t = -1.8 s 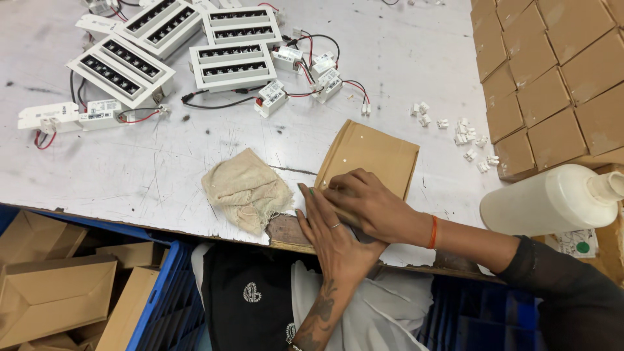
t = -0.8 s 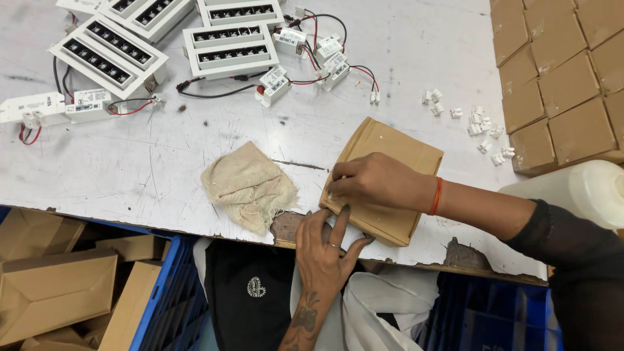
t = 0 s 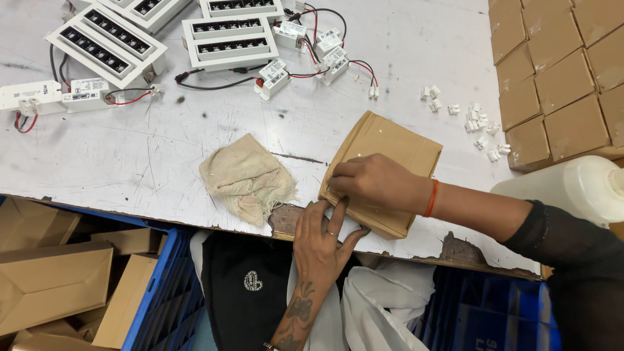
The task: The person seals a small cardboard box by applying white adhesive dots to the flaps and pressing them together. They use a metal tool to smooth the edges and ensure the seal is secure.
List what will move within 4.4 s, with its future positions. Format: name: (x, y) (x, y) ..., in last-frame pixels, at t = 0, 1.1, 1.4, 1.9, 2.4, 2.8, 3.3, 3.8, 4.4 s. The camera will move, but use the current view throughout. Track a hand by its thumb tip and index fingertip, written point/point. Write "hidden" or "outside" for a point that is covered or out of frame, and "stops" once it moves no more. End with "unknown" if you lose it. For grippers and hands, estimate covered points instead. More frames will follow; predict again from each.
small brown cardboard box: (382, 175) (393, 180) (392, 178) (391, 177) (391, 178) (387, 182) (354, 217) (340, 226) (341, 228)
left hand: (364, 230)/(342, 199) (325, 179)/(323, 183) (323, 179)/(320, 184) (323, 182)/(320, 185) (325, 183)/(325, 178) (317, 184)/(318, 178) (314, 195)/(301, 174) (304, 180)/(312, 162) (301, 185)/(312, 162)
right hand: (349, 193)/(332, 181) (351, 187)/(342, 180) (347, 185)/(338, 183) (348, 181)/(344, 180) (371, 160)/(377, 171) (365, 160)/(358, 136) (373, 181)/(375, 164) (369, 167)/(363, 165) (373, 178)/(366, 175)

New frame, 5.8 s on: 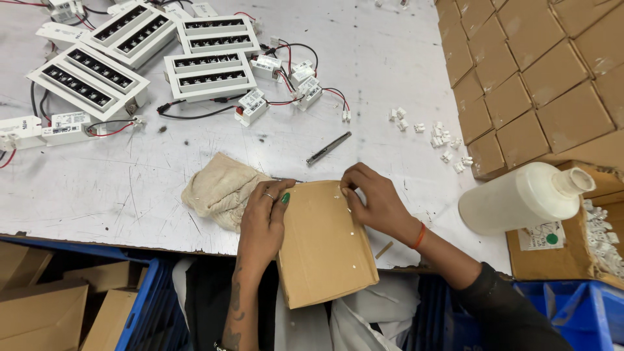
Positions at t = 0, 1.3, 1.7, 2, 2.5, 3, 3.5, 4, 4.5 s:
small brown cardboard box: (326, 243) (325, 243) (326, 242) (327, 224) (327, 236) (323, 243) stops
right hand: (346, 191)/(346, 187) (344, 191)/(343, 186) (347, 197)/(346, 188) (349, 184)/(352, 180) (355, 198)/(349, 186) (348, 198)/(347, 193) (345, 194)/(345, 187) (342, 193)/(344, 185) (366, 170)/(362, 169)

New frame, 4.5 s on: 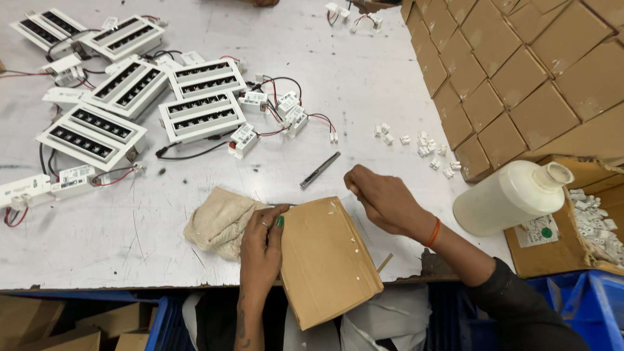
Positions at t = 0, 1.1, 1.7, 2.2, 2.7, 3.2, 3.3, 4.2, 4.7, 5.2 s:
right hand: (357, 187)/(353, 186) (335, 209)/(334, 203) (336, 207)/(334, 204) (340, 204)/(338, 199) (337, 204)/(334, 199) (340, 205)/(335, 201) (340, 205)/(336, 202) (331, 199)/(334, 200) (338, 202)/(339, 200) (342, 199)/(340, 192)

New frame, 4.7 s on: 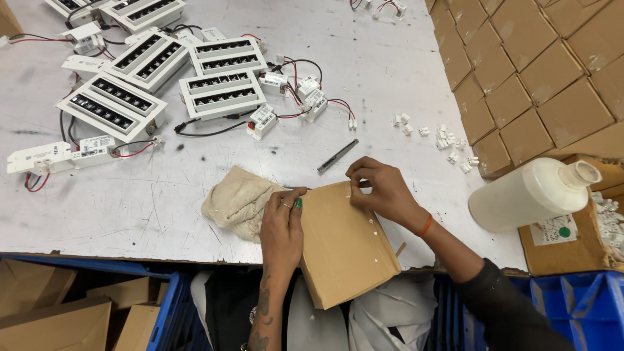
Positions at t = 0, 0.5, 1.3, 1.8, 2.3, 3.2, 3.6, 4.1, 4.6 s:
small brown cardboard box: (346, 244) (348, 241) (349, 239) (347, 249) (349, 242) (404, 184) (444, 55) (406, 21) (406, 21)
slim metal cutter tool: (338, 156) (338, 156) (338, 156) (338, 156) (338, 156) (338, 156) (338, 156) (342, 153) (370, 142)
left hand: (296, 203)/(304, 190) (296, 205)/(303, 191) (294, 206)/(302, 189) (295, 206)/(303, 193) (292, 208)/(298, 192) (275, 199)/(273, 189) (275, 205)/(273, 195) (273, 208)/(272, 199) (271, 208)/(270, 199)
right hand: (355, 189)/(355, 187) (359, 186)/(357, 179) (378, 185)/(389, 190) (361, 220)/(360, 194) (388, 263)/(373, 236) (439, 188)/(432, 185) (432, 98)/(472, 53) (346, 185)/(324, 166) (378, 143)/(364, 135)

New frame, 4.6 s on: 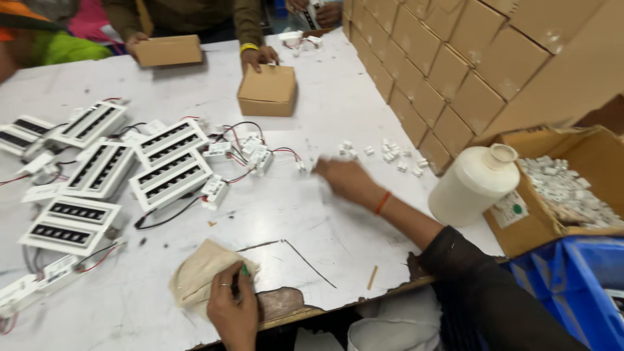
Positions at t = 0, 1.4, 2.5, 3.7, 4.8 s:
slim metal cutter tool: (320, 177) (388, 125) stops
small brown cardboard box with white sticker: (169, 51) (169, 51) (169, 51) (315, 223) (337, 241)
left hand: (243, 272)/(239, 263) (241, 287)/(232, 275) (241, 287)/(232, 276) (229, 289)/(219, 273) (267, 284)/(262, 269)
right hand: (329, 175)/(314, 172) (303, 293)/(310, 289) (302, 292)/(308, 287) (349, 257)/(321, 253) (289, 272)/(283, 267)

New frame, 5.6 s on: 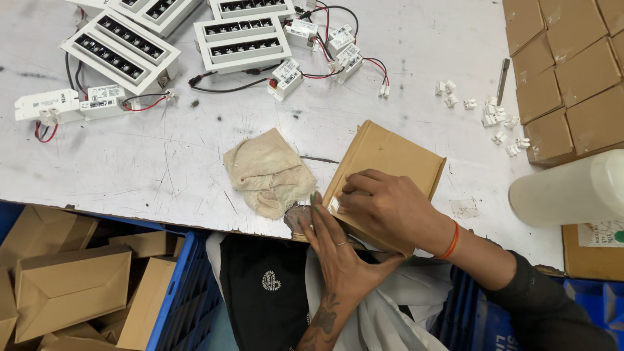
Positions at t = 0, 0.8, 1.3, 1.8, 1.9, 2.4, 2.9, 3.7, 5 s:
small brown cardboard box with white sticker: (385, 186) (384, 186) (384, 186) (384, 185) (384, 186) (388, 178) (389, 180) (405, 175) (407, 174)
left hand: (407, 257)/(318, 206) (406, 255)/(319, 205) (406, 253)/(319, 204) (406, 253)/(320, 204) (405, 252)/(320, 203) (370, 234)/(325, 198) (342, 222)/(338, 200) (378, 227)/(373, 212) (374, 228)/(371, 216)
right hand: (351, 214)/(345, 201) (346, 211)/(348, 203) (344, 205)/(346, 199) (345, 204)/(347, 198) (344, 199)/(341, 193) (349, 200)/(350, 194) (349, 221)/(356, 213) (388, 227)/(385, 219) (387, 233)/(385, 229)

